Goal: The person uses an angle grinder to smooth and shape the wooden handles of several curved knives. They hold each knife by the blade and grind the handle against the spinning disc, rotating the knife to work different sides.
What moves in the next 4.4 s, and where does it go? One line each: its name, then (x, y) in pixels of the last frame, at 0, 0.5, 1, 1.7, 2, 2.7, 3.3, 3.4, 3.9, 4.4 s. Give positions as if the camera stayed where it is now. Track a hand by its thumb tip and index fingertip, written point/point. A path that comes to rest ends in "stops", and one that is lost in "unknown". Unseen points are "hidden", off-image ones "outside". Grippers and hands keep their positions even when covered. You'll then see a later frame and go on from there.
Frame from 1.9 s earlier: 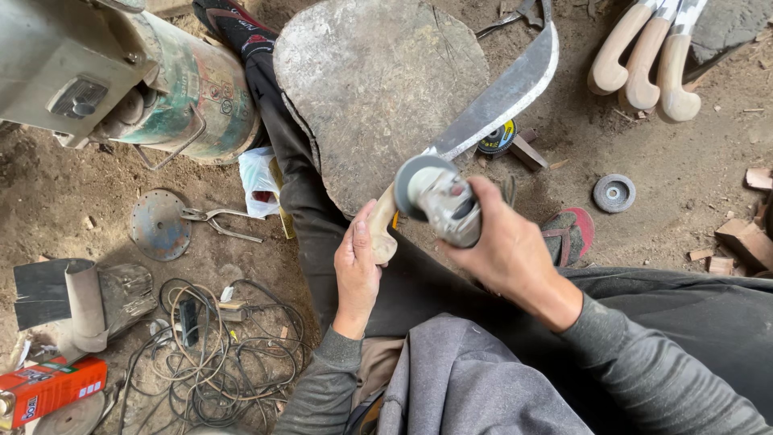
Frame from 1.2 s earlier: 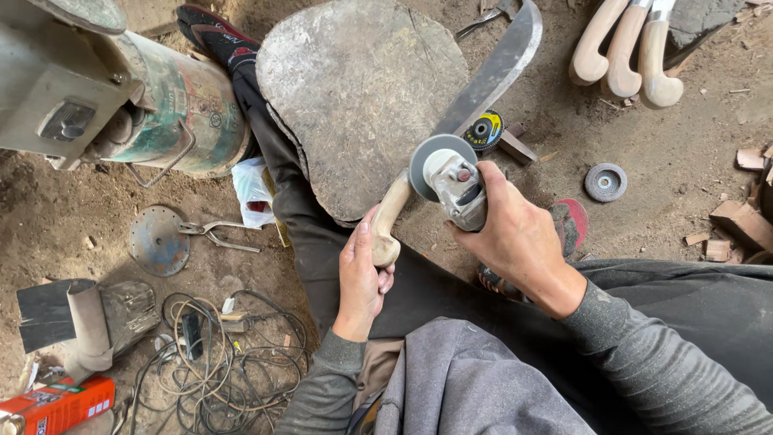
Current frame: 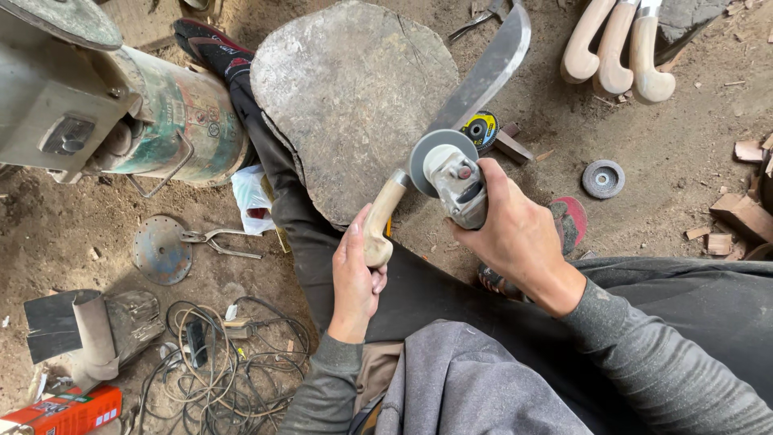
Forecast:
angle grinder with grey disc: (455, 181) (453, 182) (438, 198) (452, 190) (439, 211) (437, 206) (435, 209) (439, 208) (444, 206) (451, 203)
curved knife with pale wooden handle: (448, 121) (449, 120) (443, 122) (438, 120) (429, 129) (435, 130) (438, 129) (440, 127) (441, 128) (441, 122)
left hand: (353, 224)/(371, 206) (357, 218)/(378, 202) (360, 218)/(382, 200) (370, 222)/(377, 237) (357, 214)/(387, 223) (366, 217)/(397, 226) (368, 219)/(389, 203) (369, 219)/(390, 204) (383, 227)/(389, 204) (386, 227)/(389, 206)
right hand: (452, 224)/(483, 159) (448, 222)/(478, 160) (441, 242)/(462, 176) (448, 232)/(478, 166) (431, 252)/(460, 184) (435, 249)/(456, 178) (434, 250)/(458, 182) (437, 252)/(461, 182) (444, 253)/(468, 182) (449, 246)/(473, 175)

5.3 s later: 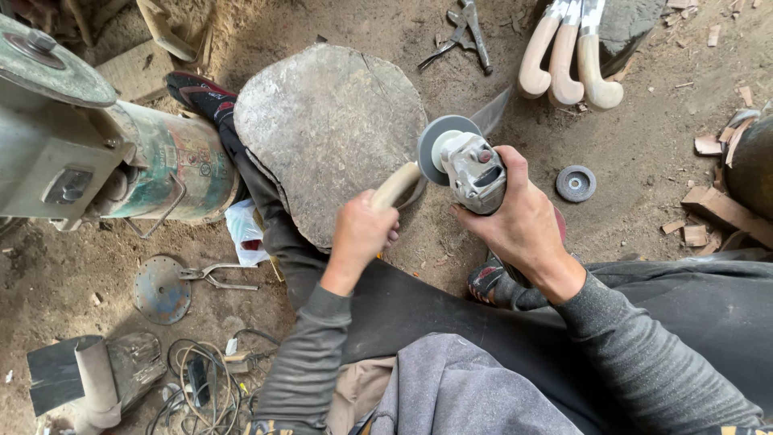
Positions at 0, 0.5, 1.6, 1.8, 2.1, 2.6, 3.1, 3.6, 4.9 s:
angle grinder with grey disc: (473, 169) (467, 179) (423, 203) (422, 203) (425, 203) (424, 202) (427, 201) (434, 196) (427, 201)
curved knife with pale wooden handle: (441, 155) (391, 173) (394, 176) (394, 176) (395, 177) (392, 176) (390, 175) (396, 181) (394, 180)
left hand: (393, 209)/(388, 198) (343, 259)/(346, 231) (346, 258)/(352, 227) (340, 256)/(355, 230) (340, 256)/(355, 232) (346, 257)/(348, 225) (348, 256)/(337, 222) (349, 257)/(338, 226) (334, 246)/(331, 216)
right hand: (456, 210)/(500, 145) (450, 225)/(495, 154) (415, 245)/(447, 174) (414, 247)/(444, 175) (415, 246)/(446, 174) (415, 247)/(446, 175) (416, 244)/(449, 173) (419, 241)/(453, 169) (414, 243)/(446, 171)

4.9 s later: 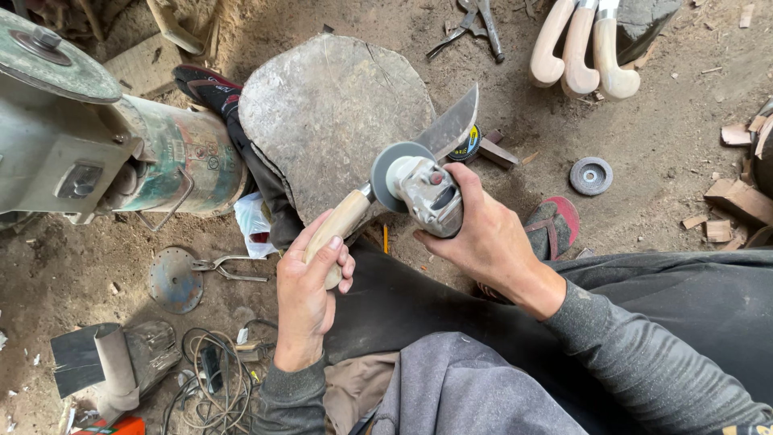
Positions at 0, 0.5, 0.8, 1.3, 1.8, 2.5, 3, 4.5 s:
angle grinder with grey disc: (429, 193) (425, 196) (431, 190) (435, 189) (497, 150) (406, 199) stops
curved knife with pale wooden handle: (396, 172) (396, 172) (401, 172) (405, 172) (359, 131) (370, 146) (373, 142) (377, 133)
left hand: (336, 239)/(333, 210) (337, 241)/(331, 208) (341, 244)/(331, 206) (342, 246)/(335, 206) (291, 246)/(273, 197) (319, 250)/(303, 239) stops
right hand: (416, 236)/(448, 163) (415, 241)/(445, 167) (421, 234)/(454, 161) (425, 235)/(458, 159) (468, 203)/(532, 121) (399, 246)/(427, 165) (397, 242)/(425, 159) (400, 244)/(427, 156)

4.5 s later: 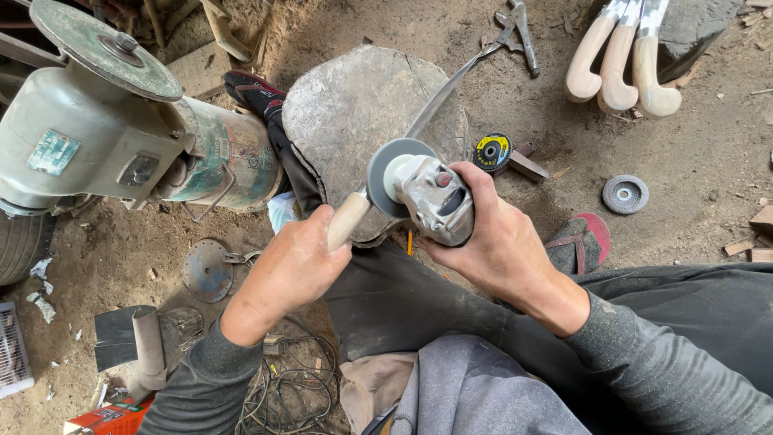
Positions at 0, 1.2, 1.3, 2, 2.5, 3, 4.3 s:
curved knife with pale wooden handle: (409, 139) (407, 138) (405, 140) (408, 144) (406, 155) stops
left hand: (347, 246)/(331, 231) (347, 238)/(329, 230) (347, 238)/(329, 230) (346, 248)/(328, 229) (350, 254)/(333, 233) (353, 256)/(338, 235) (341, 254)/(339, 247)

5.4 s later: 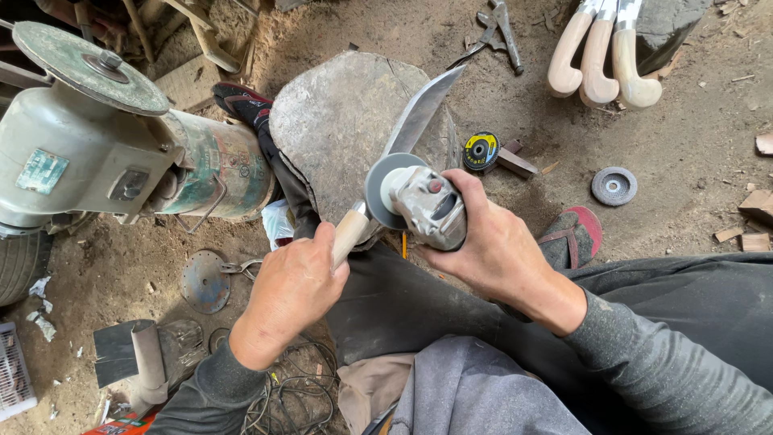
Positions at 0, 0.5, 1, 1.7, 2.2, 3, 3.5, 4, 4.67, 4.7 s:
angle grinder with grey disc: (425, 203) (421, 209) (421, 205) (420, 200) (440, 190) (511, 155) (544, 139) (483, 166) (454, 188) (452, 189)
curved knife with pale wooden handle: (391, 161) (391, 160) (395, 163) (396, 164) (402, 178) (377, 162) (379, 163) (387, 243) stops
left hand: (343, 261)/(325, 241) (360, 253)/(329, 248) (361, 256)/(337, 237) (343, 254)/(336, 221) (357, 269)/(340, 259) (466, 189)/(469, 201) (370, 182)/(347, 149) (391, 253)/(380, 267) (397, 257)/(370, 272) (397, 257)/(370, 273)
right hand: (422, 250)/(445, 171) (416, 256)/(441, 178) (417, 252)/(440, 174) (420, 244)/(439, 172) (428, 237)/(462, 160) (483, 199)/(542, 120) (505, 185)/(576, 107) (470, 208)/(509, 137) (447, 228)/(476, 162) (447, 228)/(475, 163)

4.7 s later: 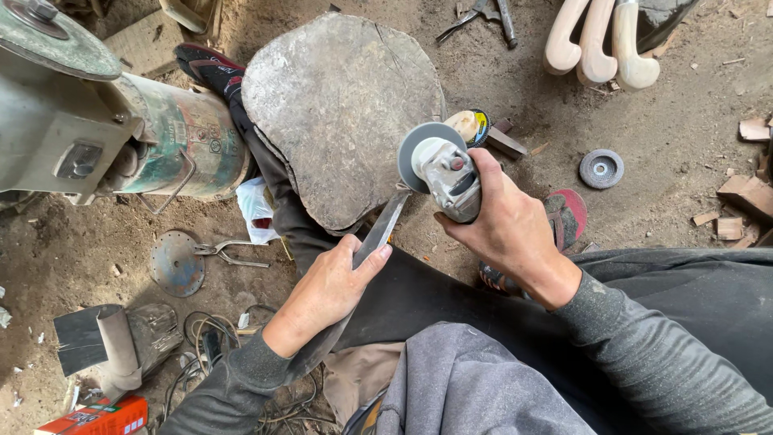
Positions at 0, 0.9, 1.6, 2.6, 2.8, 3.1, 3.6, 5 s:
angle grinder with grey disc: (447, 175) (438, 175) (442, 174) (447, 174) (439, 181) (441, 176) (434, 175) (436, 187)
curved knife with pale wooden handle: (378, 234) (378, 235) (372, 235) (363, 239) (364, 242) (364, 240) (366, 245) (360, 248)
left hand: (388, 249)/(358, 265) (389, 252)/(357, 260) (375, 241)/(360, 269) (353, 236)/(361, 270) (357, 237)/(363, 271) (353, 236)/(362, 272) (363, 241)/(363, 273) (337, 241)/(357, 277)
right hand: (440, 218)/(473, 147) (435, 215)/(463, 148) (436, 215)/(467, 145) (440, 217)/(474, 146) (435, 222)/(466, 151) (434, 221)/(465, 149) (430, 219)/(459, 147) (432, 228)/(459, 160)

